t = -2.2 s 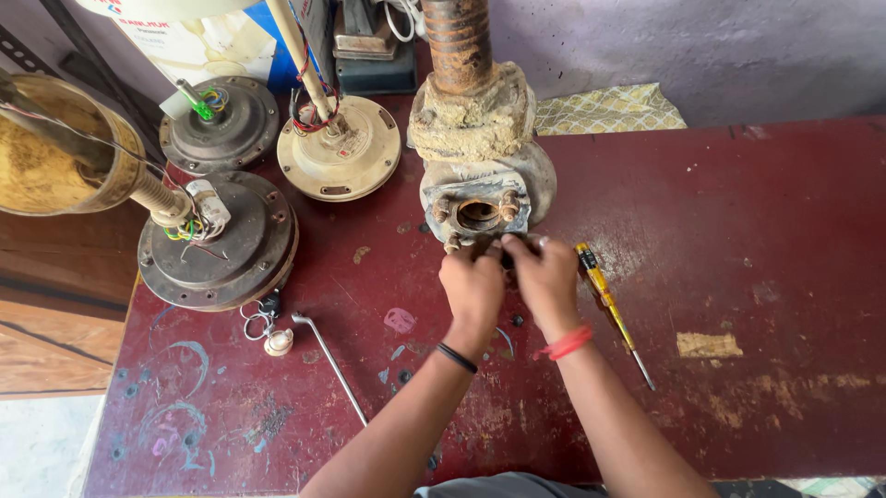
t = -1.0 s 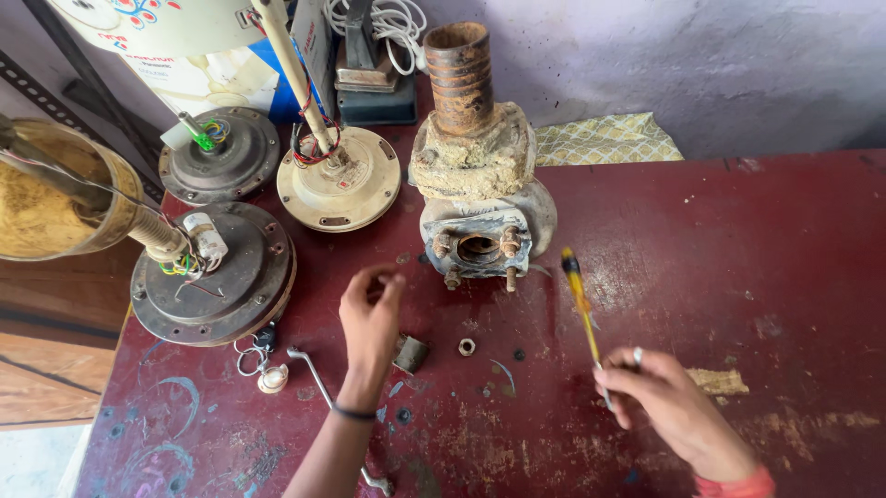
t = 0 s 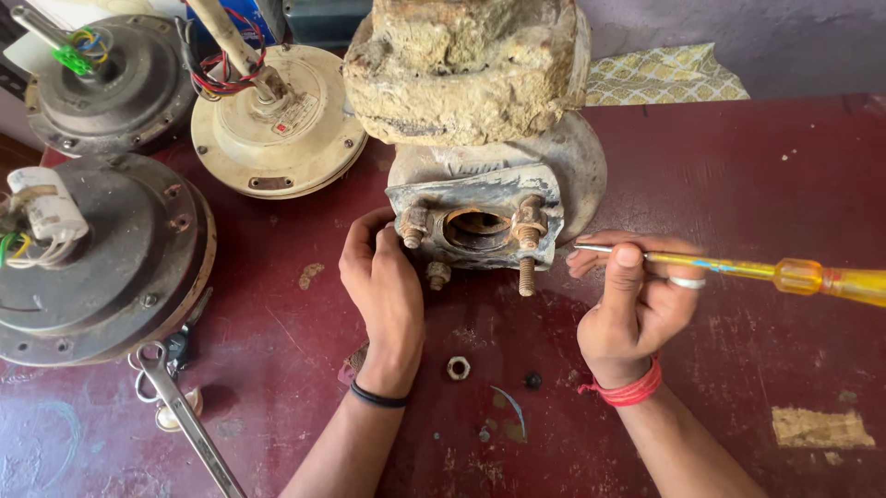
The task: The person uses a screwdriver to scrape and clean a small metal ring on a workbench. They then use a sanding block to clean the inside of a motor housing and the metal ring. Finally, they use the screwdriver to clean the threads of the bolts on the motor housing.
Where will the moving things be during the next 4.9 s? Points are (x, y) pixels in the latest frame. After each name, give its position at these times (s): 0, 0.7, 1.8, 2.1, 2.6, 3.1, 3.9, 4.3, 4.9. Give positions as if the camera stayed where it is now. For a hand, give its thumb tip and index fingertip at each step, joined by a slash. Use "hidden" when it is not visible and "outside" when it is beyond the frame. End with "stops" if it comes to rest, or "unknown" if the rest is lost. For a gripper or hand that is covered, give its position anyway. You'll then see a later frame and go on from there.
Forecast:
yellow tester screwdriver: (782, 274) (699, 314) (556, 397) (568, 388) (570, 392) (578, 383) (580, 386) (594, 399) (589, 388)
left hand: (387, 225)/(399, 212) (395, 234)/(404, 202) (368, 210)/(393, 219) (371, 211)/(393, 227) stops
right hand: (629, 248)/(631, 250) (580, 276)/(577, 275) (518, 275)/(533, 282) (519, 269)/(526, 277) (520, 269)/(528, 277) (522, 262)/(533, 275) (523, 265)/(534, 272) (539, 279)/(550, 282) (541, 262)/(556, 274)

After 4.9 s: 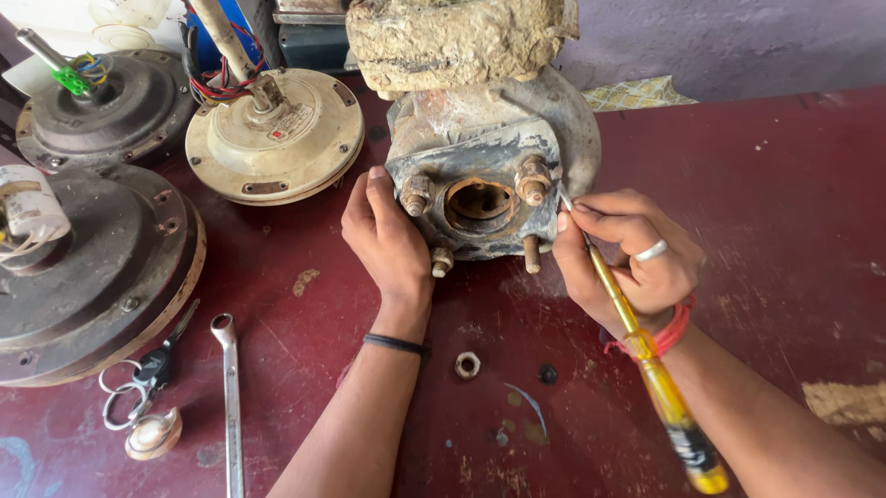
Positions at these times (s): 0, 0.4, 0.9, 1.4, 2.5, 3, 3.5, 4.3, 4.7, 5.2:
yellow tester screwdriver: (637, 340) (630, 339) (622, 348) (629, 352) (635, 348) (629, 354) (628, 352) (641, 354) (653, 352) (646, 353)
right hand: (566, 210)/(585, 220) (558, 212)/(574, 218) (550, 214)/(567, 219) (554, 224)/(569, 230) (557, 216)/(571, 223) (552, 218)/(562, 226) (551, 219)/(560, 223) (555, 219)/(570, 226) (558, 216)/(575, 226) (556, 211)/(571, 224)

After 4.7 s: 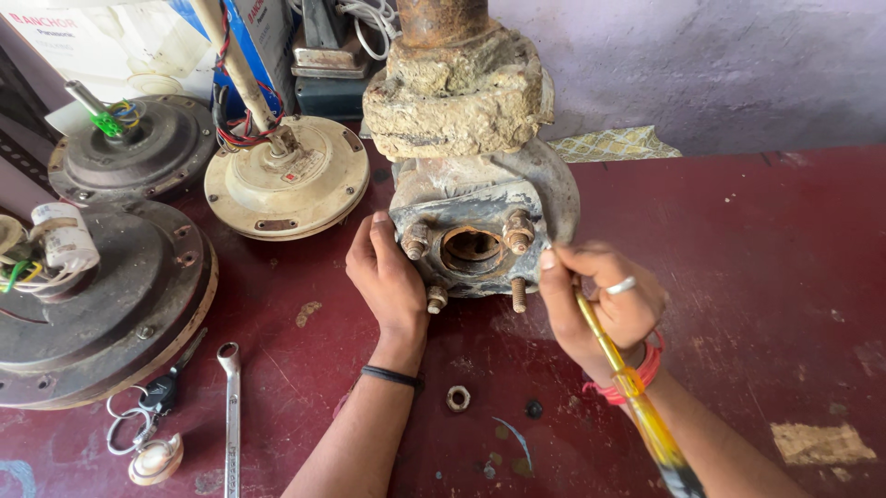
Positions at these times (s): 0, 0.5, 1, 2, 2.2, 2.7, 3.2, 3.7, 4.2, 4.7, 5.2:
yellow tester screwdriver: (627, 379) (620, 380) (609, 377) (596, 386) (644, 394) (667, 376) (583, 373) (606, 370) (606, 374) (606, 371) (613, 372)
right hand: (543, 252)/(558, 262) (541, 248)/(554, 260) (532, 250)/(542, 260) (545, 255)/(561, 252) (587, 266)/(589, 255) (596, 251)/(576, 257) (529, 251)/(544, 253) (541, 240)/(553, 245) (530, 245)/(543, 248) (533, 242)/(548, 252) (531, 242)/(550, 258)

